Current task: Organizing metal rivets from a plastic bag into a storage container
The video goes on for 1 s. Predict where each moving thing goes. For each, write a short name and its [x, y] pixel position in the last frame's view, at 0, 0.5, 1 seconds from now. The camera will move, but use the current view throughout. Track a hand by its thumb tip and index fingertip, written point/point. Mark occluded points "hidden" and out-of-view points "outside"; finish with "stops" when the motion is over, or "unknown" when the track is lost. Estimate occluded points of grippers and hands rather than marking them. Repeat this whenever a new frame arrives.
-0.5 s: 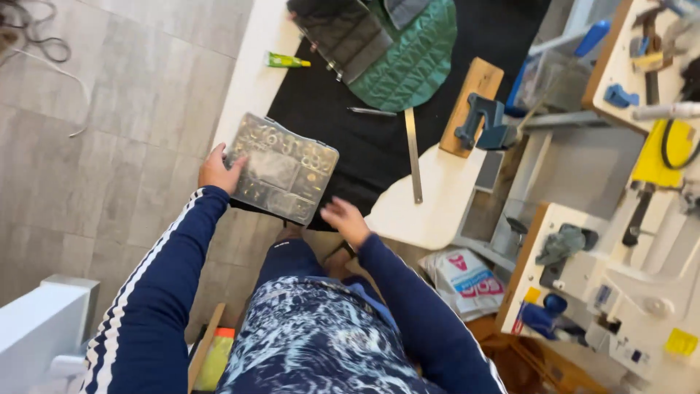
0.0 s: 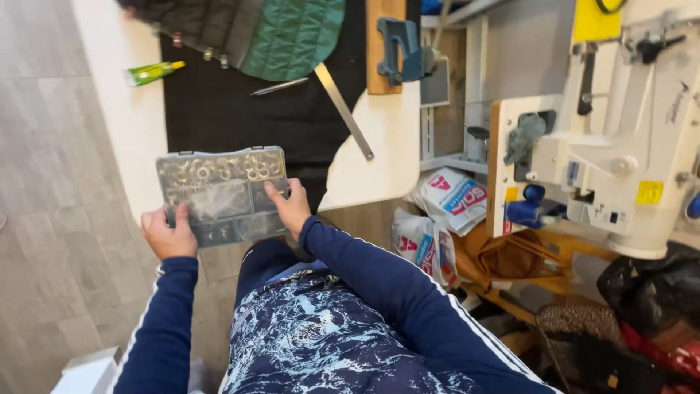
clear plastic compartment box of rivets: [223, 197] [370, 178] [381, 161]
left hand: [187, 205]/[175, 209] [337, 189]/[324, 179] [352, 176]/[340, 167]
right hand: [269, 186]/[282, 184] [404, 165]/[411, 167] [408, 151]/[414, 152]

